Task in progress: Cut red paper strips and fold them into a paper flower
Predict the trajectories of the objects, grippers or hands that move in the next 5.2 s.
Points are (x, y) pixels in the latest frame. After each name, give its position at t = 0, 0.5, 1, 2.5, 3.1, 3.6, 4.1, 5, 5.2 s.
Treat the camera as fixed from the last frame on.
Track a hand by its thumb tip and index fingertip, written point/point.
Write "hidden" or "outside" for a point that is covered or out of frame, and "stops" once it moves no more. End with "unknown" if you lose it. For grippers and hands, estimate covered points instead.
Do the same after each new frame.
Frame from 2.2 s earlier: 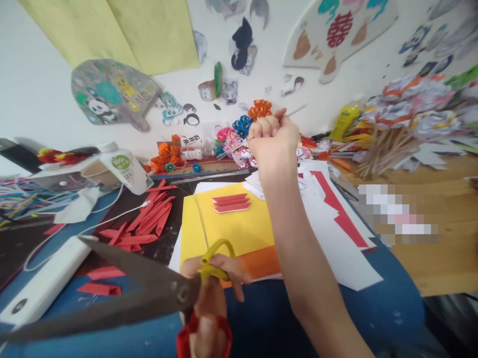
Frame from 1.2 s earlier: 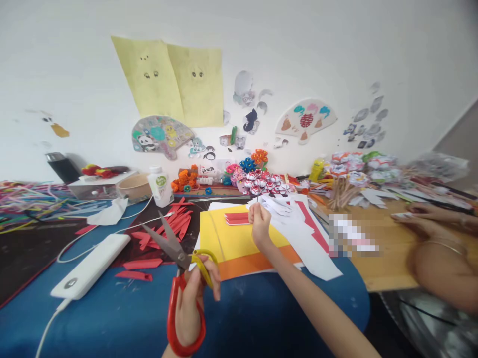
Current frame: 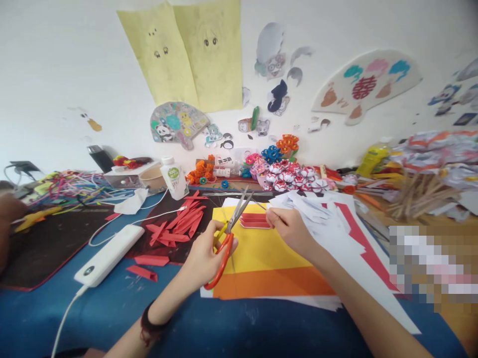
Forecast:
scissors with red and yellow handles: (229, 228) (231, 223) hidden (234, 230) (234, 230) (235, 231) (228, 242) stops
thin silvery twist tie: (261, 207) (257, 211) (258, 212) (260, 213) (260, 213) (261, 224) (257, 231) (248, 223) (248, 223)
right hand: (267, 212)/(278, 229) (267, 218)/(276, 234) (267, 219)/(277, 234) (270, 218)/(275, 233) (270, 219)/(274, 234) (271, 228)/(278, 245) (269, 237)/(280, 250) (264, 233)/(277, 247) (264, 234)/(276, 248)

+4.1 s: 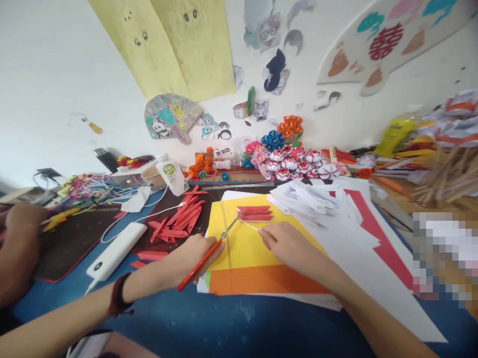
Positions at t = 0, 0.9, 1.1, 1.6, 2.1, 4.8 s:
scissors with red and yellow handles: (222, 239) (219, 239) (219, 239) (219, 238) (220, 237) (252, 181)
thin silvery twist tie: (252, 226) (242, 218) (242, 218) (241, 217) (242, 217) (262, 173)
right hand: (266, 232)/(276, 246) (260, 228)/(273, 243) (259, 229)/(271, 244) (259, 227)/(271, 243) (259, 227)/(271, 244) (266, 179)/(267, 175)

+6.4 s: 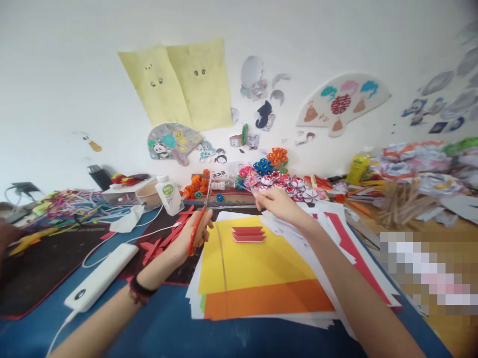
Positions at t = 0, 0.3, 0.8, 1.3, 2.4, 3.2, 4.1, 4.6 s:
scissors with red and yellow handles: (204, 209) (196, 209) (199, 220) (185, 216) (221, 222) (166, 213) (182, 213) (184, 213)
thin silvery twist tie: (252, 193) (229, 222) (227, 231) (238, 242) (256, 211) (259, 213) (248, 216) (253, 231)
left hand: (216, 214)/(213, 225) (217, 212)/(208, 215) (217, 220)/(205, 221) (206, 217)/(192, 219) (229, 235)/(220, 229) (178, 211)/(184, 219) (198, 215)/(194, 221) (200, 216)/(196, 222)
right hand: (254, 196)/(259, 211) (233, 227)/(236, 245) (233, 233)/(233, 249) (242, 241)/(245, 255) (260, 214)/(257, 217) (263, 213)/(258, 215) (256, 224)/(256, 230) (258, 235)/(262, 243)

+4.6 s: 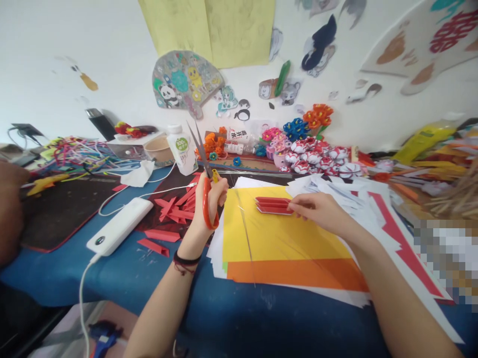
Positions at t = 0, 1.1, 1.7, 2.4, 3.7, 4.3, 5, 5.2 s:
scissors with red and yellow handles: (208, 171) hidden (242, 193) (249, 202) (253, 206) stops
thin silvery twist tie: (283, 201) (263, 211) (285, 186) (282, 187) (282, 187) (288, 186) (282, 193) (281, 192)
right hand: (290, 207)/(292, 215) (271, 213)/(272, 217) (296, 190)/(292, 192) (292, 193)/(289, 195) (290, 189)/(285, 194) (300, 189)/(288, 192) (293, 196)/(280, 198) (292, 196)/(281, 199)

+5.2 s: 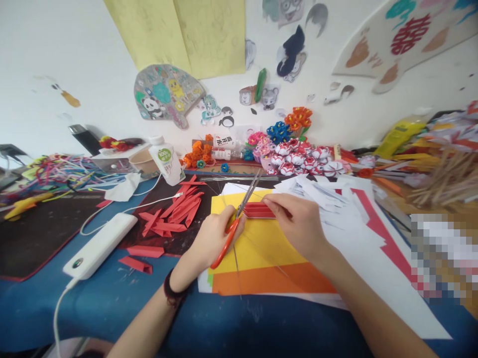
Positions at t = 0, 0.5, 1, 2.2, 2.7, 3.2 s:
scissors with red and yellow handles: (238, 214) (233, 200) (239, 198) (236, 200) (223, 190) (220, 196)
thin silvery twist tie: (260, 198) (248, 196) (248, 198) (252, 199) (255, 201) (262, 196)
left hand: (244, 220)/(231, 227) (244, 207)/(230, 224) (257, 201)/(235, 228) (246, 207)/(231, 222) (231, 190)/(231, 218) (227, 199)/(228, 222)
right hand: (270, 201)/(261, 204) (259, 198)/(254, 205) (259, 200)/(255, 207) (262, 199)/(258, 205) (261, 203)/(260, 212) (269, 200)/(261, 201)

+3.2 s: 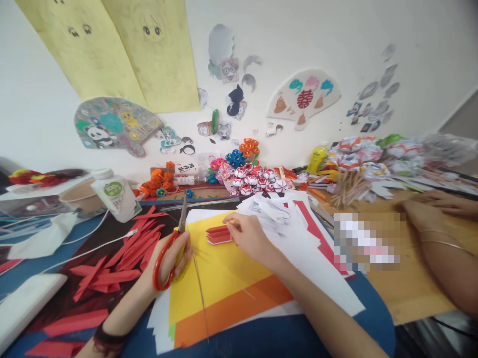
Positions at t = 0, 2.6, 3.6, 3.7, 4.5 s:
scissors with red and yellow handles: (181, 229) (183, 237) (163, 231) (163, 230) (177, 230)
left hand: (188, 231)/(190, 256) (193, 235)/(187, 262) (181, 238)/(175, 250) (183, 241)/(175, 249) (187, 241)/(174, 241)
right hand: (230, 224)/(222, 226) (280, 163)/(283, 165) (221, 253)/(226, 253) (223, 254)/(227, 257) (216, 209)/(216, 216)

